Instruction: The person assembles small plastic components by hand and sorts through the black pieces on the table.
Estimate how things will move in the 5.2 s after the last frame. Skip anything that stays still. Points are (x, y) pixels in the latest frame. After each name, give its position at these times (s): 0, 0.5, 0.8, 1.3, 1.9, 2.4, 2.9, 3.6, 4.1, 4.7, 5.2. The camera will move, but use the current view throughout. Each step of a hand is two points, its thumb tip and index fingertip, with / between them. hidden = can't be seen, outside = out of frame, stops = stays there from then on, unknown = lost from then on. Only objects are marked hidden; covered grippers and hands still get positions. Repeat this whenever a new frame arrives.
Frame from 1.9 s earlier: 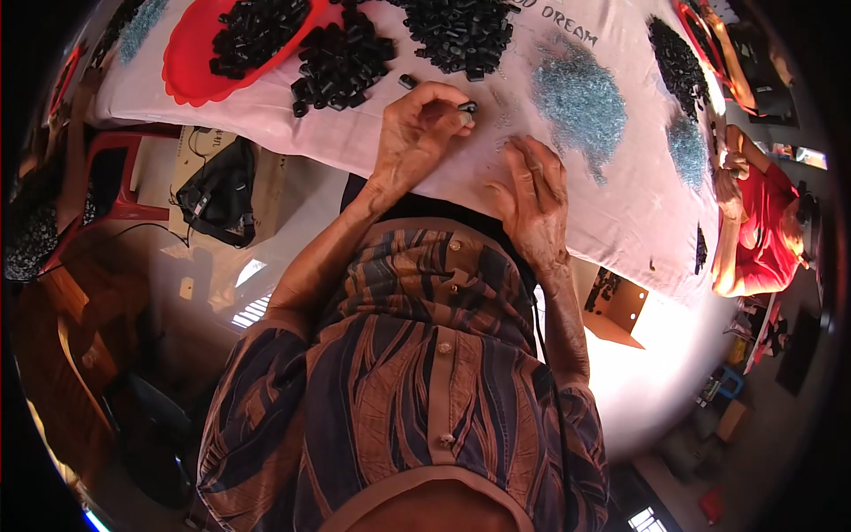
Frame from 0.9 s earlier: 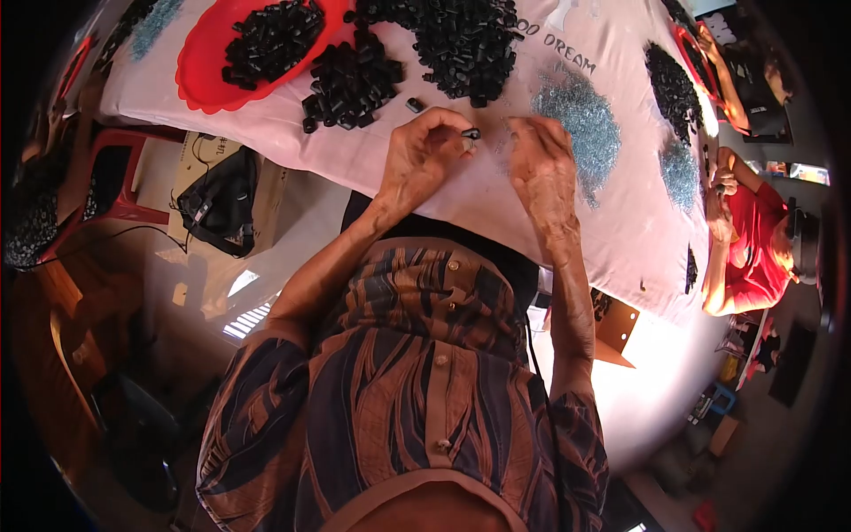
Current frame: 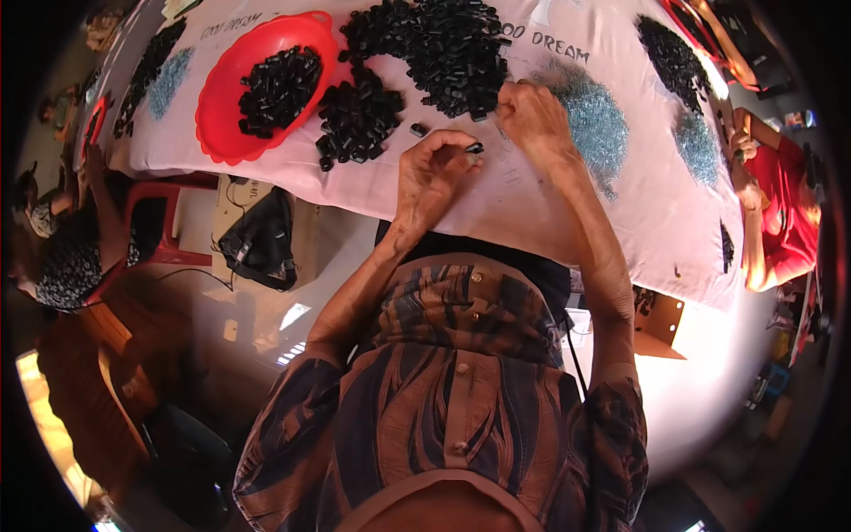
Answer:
small black plastic cap: (475, 148) (477, 134) (480, 138) (479, 136) (414, 114) (370, 105) (462, 134) (416, 116) (464, 119) (466, 129) (461, 127)
small black plastic piece: hidden hidden hidden hidden hidden (450, 138) (457, 138) (467, 137) (474, 125) (478, 130) (475, 121)
left hand: (468, 157)/(475, 145) (467, 144)/(471, 129) (474, 144)/(475, 134) (470, 143)/(471, 130) (410, 124)/(411, 111) (364, 116)/(364, 101) (450, 141)/(452, 128) (407, 127)/(409, 112) (456, 127)/(457, 114) (459, 135)/(465, 125) (453, 134)/(458, 123)
right hand: (507, 107)/(511, 105) (500, 134)/(497, 121) (494, 139)/(496, 128) (498, 146)/(491, 133) (500, 117)/(489, 106) (455, 147)/(457, 138) (466, 145)/(460, 130) (473, 145)/(474, 137) (485, 132)/(477, 121) (488, 121)/(481, 108) (485, 124)/(477, 114)

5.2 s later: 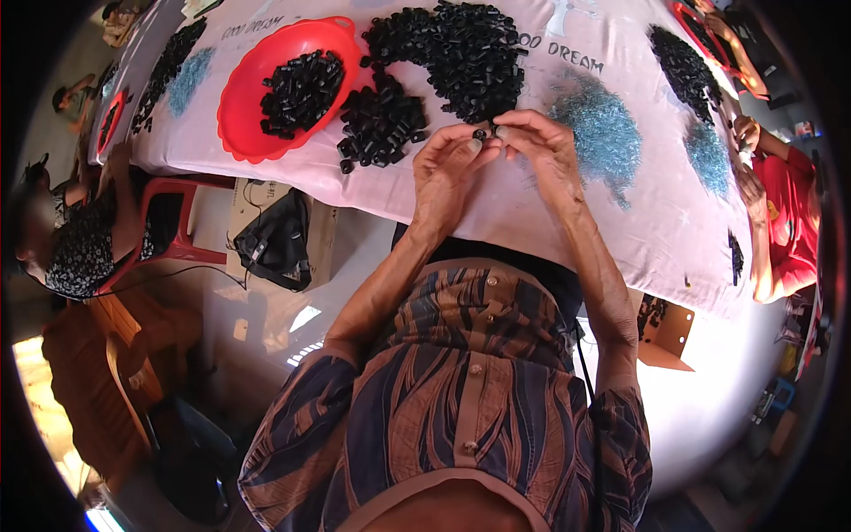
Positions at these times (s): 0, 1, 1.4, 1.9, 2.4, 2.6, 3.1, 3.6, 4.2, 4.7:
small black plastic cap: (480, 134) (483, 126) (491, 124) (498, 129) stops
left hand: (473, 141)/(478, 130) (475, 135)/(480, 125) (481, 134)/(485, 120) (486, 135)/(493, 127) (486, 135)/(492, 127) (487, 136)/(493, 127) stops
right hand: (503, 132)/(496, 122) (498, 130)/(491, 118) (504, 129)/(494, 113) (520, 118)/(507, 102) (515, 121)/(500, 110) (513, 122)/(499, 110) (510, 125)/(497, 113) (509, 126)/(497, 115) (509, 129)/(493, 119) (506, 127)/(489, 115)

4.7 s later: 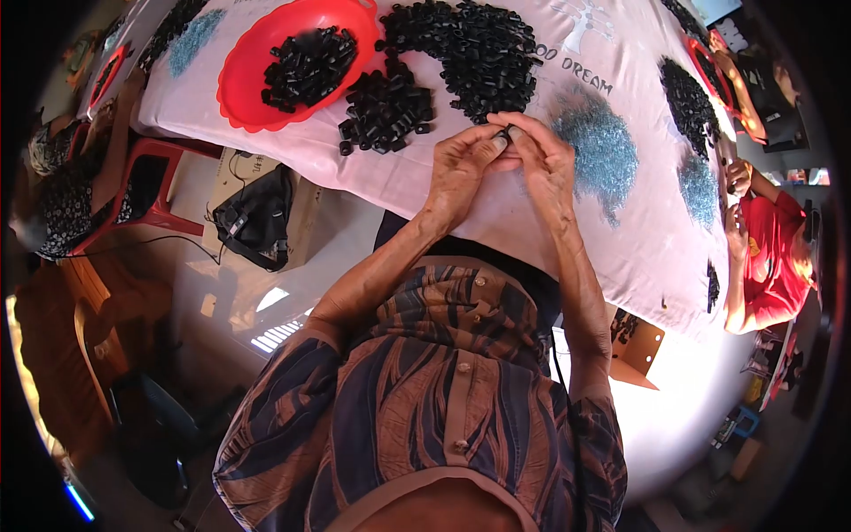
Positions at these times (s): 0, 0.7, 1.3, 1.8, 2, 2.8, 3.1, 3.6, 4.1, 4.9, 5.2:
right hand: (516, 132)/(502, 117) (509, 133)/(502, 120) (515, 138)/(501, 120) (514, 143)/(501, 123) (513, 138)/(501, 121) (507, 130)/(490, 112) (510, 131)/(492, 111) (512, 138)/(496, 122) (510, 137)/(494, 119) (496, 145)/(502, 111) (496, 144)/(501, 115)

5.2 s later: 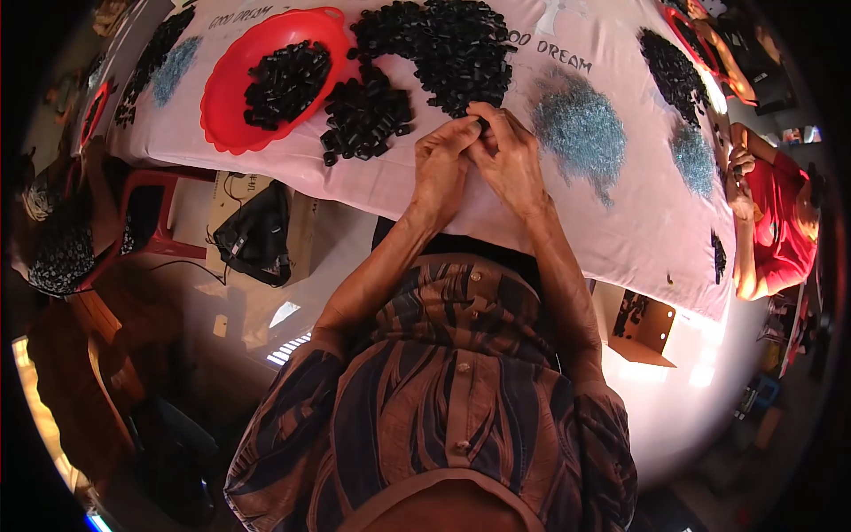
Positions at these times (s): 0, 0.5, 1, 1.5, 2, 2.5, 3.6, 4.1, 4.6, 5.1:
left hand: (470, 127)/(484, 121) (476, 130)/(486, 124) (473, 128)/(487, 125) (478, 135)/(494, 131) (476, 144)/(492, 137) (470, 139)/(487, 133) (467, 127)/(486, 128) (450, 118)/(466, 125) stops
right hand: (476, 137)/(476, 107) (479, 143)/(474, 107) (482, 142)/(476, 106) (485, 149)/(486, 117) (480, 152)/(479, 119) (475, 147)/(474, 121) (480, 139)/(479, 110) (468, 145)/(482, 126) stops

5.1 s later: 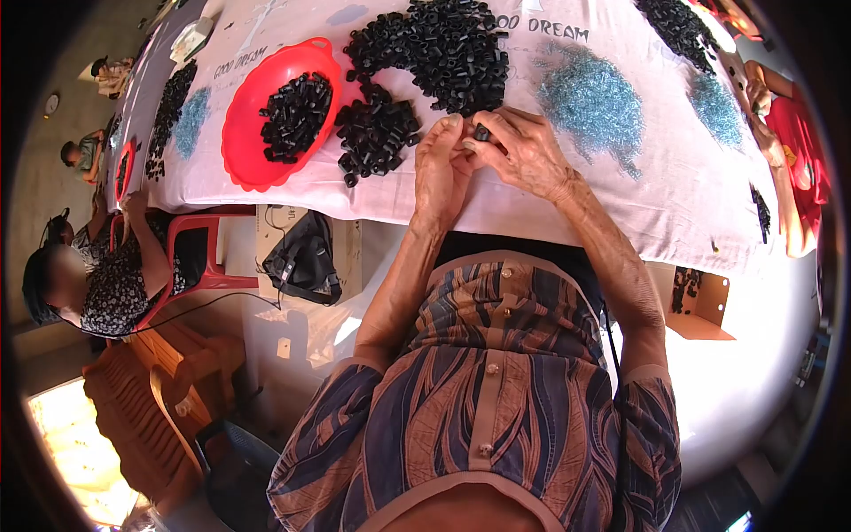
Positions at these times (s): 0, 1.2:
small black plastic cap: (481, 133) (454, 117)
left hand: (451, 119)/(465, 126) (445, 122)/(445, 115)
right hand: (472, 146)/(482, 125) (472, 137)/(472, 100)

